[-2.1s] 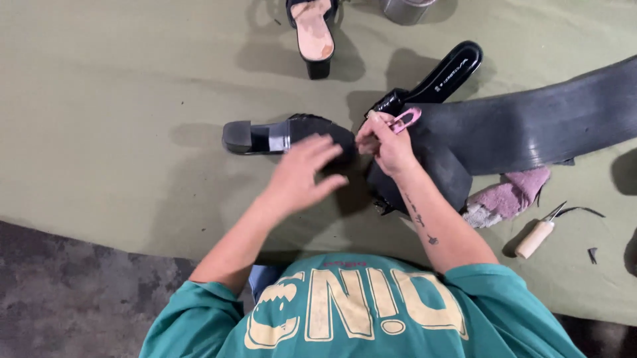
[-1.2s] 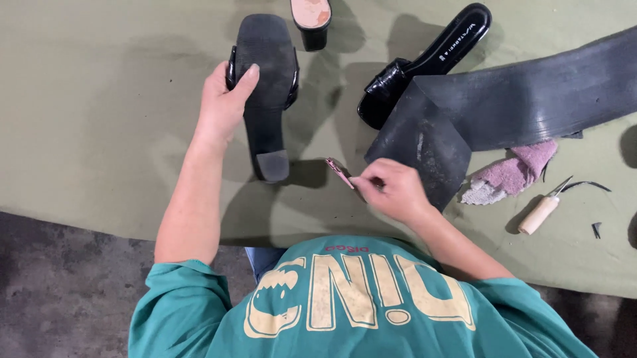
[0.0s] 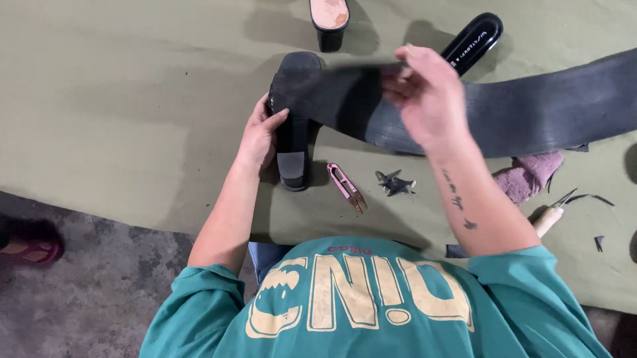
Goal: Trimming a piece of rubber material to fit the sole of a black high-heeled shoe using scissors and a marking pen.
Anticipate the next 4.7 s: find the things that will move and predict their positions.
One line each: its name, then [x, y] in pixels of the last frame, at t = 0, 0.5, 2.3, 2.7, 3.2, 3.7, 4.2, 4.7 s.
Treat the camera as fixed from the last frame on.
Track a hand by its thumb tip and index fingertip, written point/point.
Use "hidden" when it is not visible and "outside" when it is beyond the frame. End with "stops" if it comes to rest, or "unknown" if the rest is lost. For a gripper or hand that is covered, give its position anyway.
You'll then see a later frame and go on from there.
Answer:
black patent heeled sandal: [295, 129] [293, 142] [287, 94] [287, 94] [287, 94] [292, 109] [237, 97] [376, 160]
long black rubber strip: [498, 117] [482, 103] [440, 87] [490, 147] [509, 144] [535, 136] [500, 144] [500, 150]
left hand: [286, 111]/[278, 90] [292, 119]/[264, 88] [292, 75]/[290, 87] [294, 133]/[295, 135] [310, 125]/[310, 126] [307, 104]/[273, 86] [207, 81]/[220, 68] [333, 147]/[334, 114]
right hand: [408, 56]/[400, 57] [366, 54]/[364, 49] [502, 107]/[518, 110] [413, 174]/[415, 162] [339, 172]/[345, 163] [449, 99]/[443, 98] [331, 182]/[325, 132] [352, 209]/[331, 186]

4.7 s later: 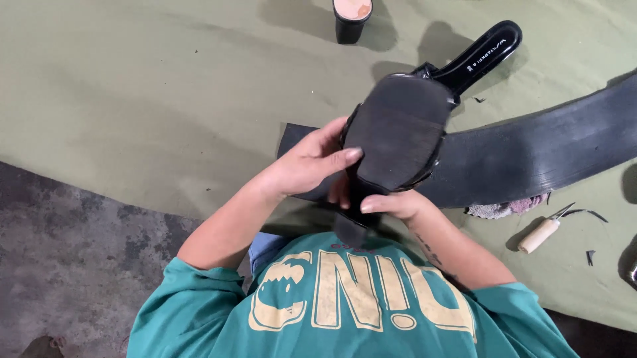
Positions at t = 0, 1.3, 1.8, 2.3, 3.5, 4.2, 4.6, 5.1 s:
black patent heeled sandal: [386, 157] [373, 141] [344, 158] [345, 163] [344, 171] [335, 167] stops
long black rubber strip: [518, 157] [520, 142] [496, 149] [490, 151] [496, 153] [501, 157] [494, 154] [491, 155]
left hand: [346, 141]/[350, 107] [330, 73]/[341, 82] [308, 89]/[348, 106] [314, 90]/[353, 80] [319, 94]/[354, 76] [317, 96]/[361, 76] [321, 98]/[366, 78] [327, 101]/[364, 80]
right hand: [358, 206]/[339, 180] [382, 163]/[382, 155] [348, 174]/[337, 171] [356, 173]/[330, 186] [358, 181]/[326, 194] [344, 182]/[330, 191] [347, 185]/[326, 192] [347, 181]/[319, 195]

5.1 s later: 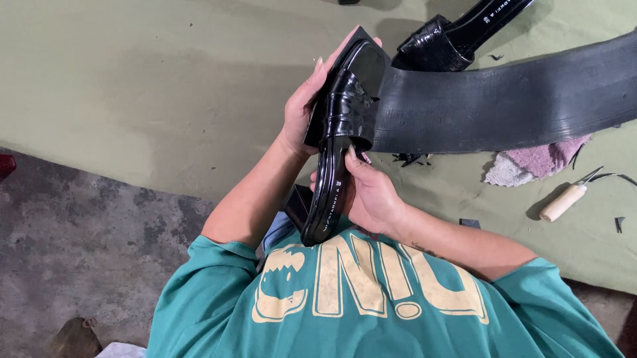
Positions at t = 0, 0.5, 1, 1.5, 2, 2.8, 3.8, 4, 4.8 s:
black patent heeled sandal: [340, 139] [303, 136] [293, 138] [300, 135] [298, 135] [289, 134] [290, 137] [289, 139] [305, 132]
long black rubber strip: [508, 106] [485, 114] [473, 114] [462, 114] [462, 114] [463, 114] [468, 113] [465, 114] [454, 112]
left hand: [322, 59]/[363, 33] [278, 77]/[307, 68] [274, 79]/[291, 91] [267, 65]/[291, 85] [298, 92]/[304, 85] [286, 101]/[287, 82] [269, 87]/[284, 81] [257, 76]/[288, 84] [242, 57]/[302, 75]
right hand: [350, 150]/[322, 166] [312, 146]/[290, 156] [298, 146]/[289, 154] [309, 143]/[288, 157] [305, 143]/[288, 148] [306, 154]/[302, 148] [293, 147]/[292, 161] [295, 148]/[291, 161] [315, 146]/[303, 154]

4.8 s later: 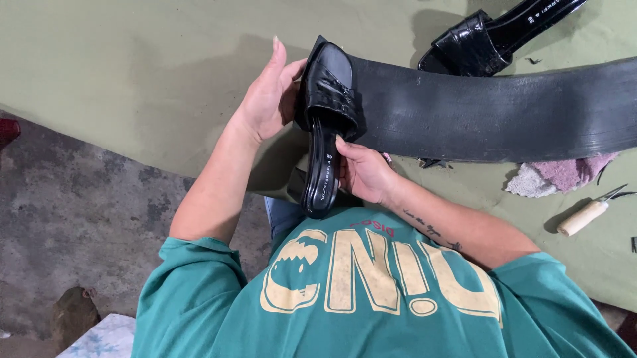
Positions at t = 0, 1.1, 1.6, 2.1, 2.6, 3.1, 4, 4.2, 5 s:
black patent heeled sandal: [326, 124] [339, 127] [359, 126] [364, 126] [371, 128] [384, 128] [375, 132] [370, 134] [349, 133]
long black rubber strip: [493, 117] [497, 117] [496, 118] [498, 118] [500, 117] [505, 117] stops
left hand: [277, 39]/[333, 64] [292, 43]/[336, 73] [321, 63]/[346, 73] [347, 129]/[353, 79] [342, 120]/[343, 73] [341, 111]/[348, 103] [334, 124]/[339, 109] [339, 129]/[348, 114] [336, 86]/[336, 74]
right hand: [336, 139]/[322, 147] [351, 139]/[334, 153] [357, 146]/[345, 152] [360, 150]/[345, 150] [366, 148]/[353, 148] [371, 151]/[361, 153] [365, 154]/[354, 158] [361, 155]/[347, 161] [355, 136]/[343, 156]

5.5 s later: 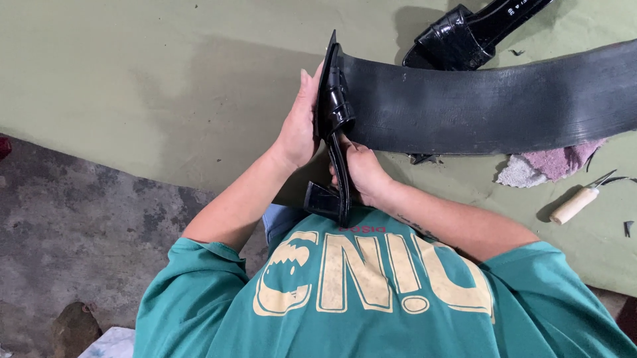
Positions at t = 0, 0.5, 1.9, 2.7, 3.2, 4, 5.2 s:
black patent heeled sandal: [336, 129] [324, 130] [306, 123] [304, 124] [317, 107] [265, 33] [239, 40]
black patent heeled sandal: [473, 31] [473, 31] [473, 31] [473, 31] [489, 11] [568, 60] [495, 67]
long black rubber strip: [490, 110] [489, 107] outside outside stops
left hand: [304, 74]/[334, 57] [329, 95]/[329, 87] [302, 84]/[302, 73] [272, 69]/[269, 63] [324, 186]/[316, 129] [269, 99]/[263, 60] [418, 144]/[426, 97]
right hand: [343, 134]/[332, 155] [335, 137]/[324, 149] [450, 155]/[451, 149] [389, 158]/[399, 119] [452, 33]/[463, 32] outside [587, 60]/[548, 35]

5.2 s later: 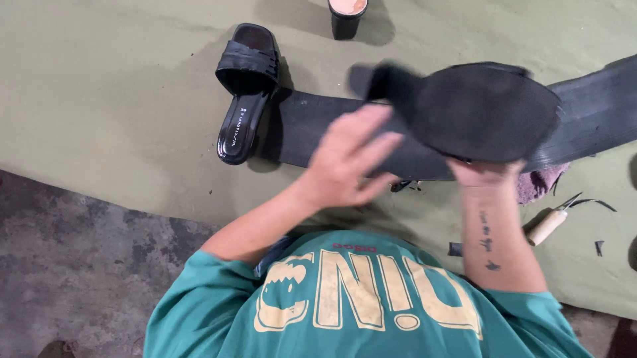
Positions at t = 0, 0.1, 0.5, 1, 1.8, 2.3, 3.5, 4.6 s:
black patent heeled sandal: [458, 109] [476, 104] [437, 84] stops
long black rubber strip: [423, 159] [423, 159] [423, 159] [457, 140] [498, 135] [519, 135] stops
pink thread snips: [355, 193] [355, 193] [355, 193] [354, 188] [358, 187] [398, 205] [451, 192] [449, 191]
left hand: [394, 180]/[397, 139] [346, 168]/[343, 134] [291, 140]/[269, 111] [286, 125]/[287, 124] [304, 124]/[296, 116] [341, 148]/[337, 116] [337, 138]/[308, 99] [374, 192]/[374, 140]
right hand: [528, 108]/[496, 86] [533, 99]/[511, 96] [405, 101]/[425, 102] [356, 195]/[364, 186] [354, 198]/[362, 180] [400, 208]/[401, 206] [438, 188]/[442, 183] [438, 182]/[439, 186]

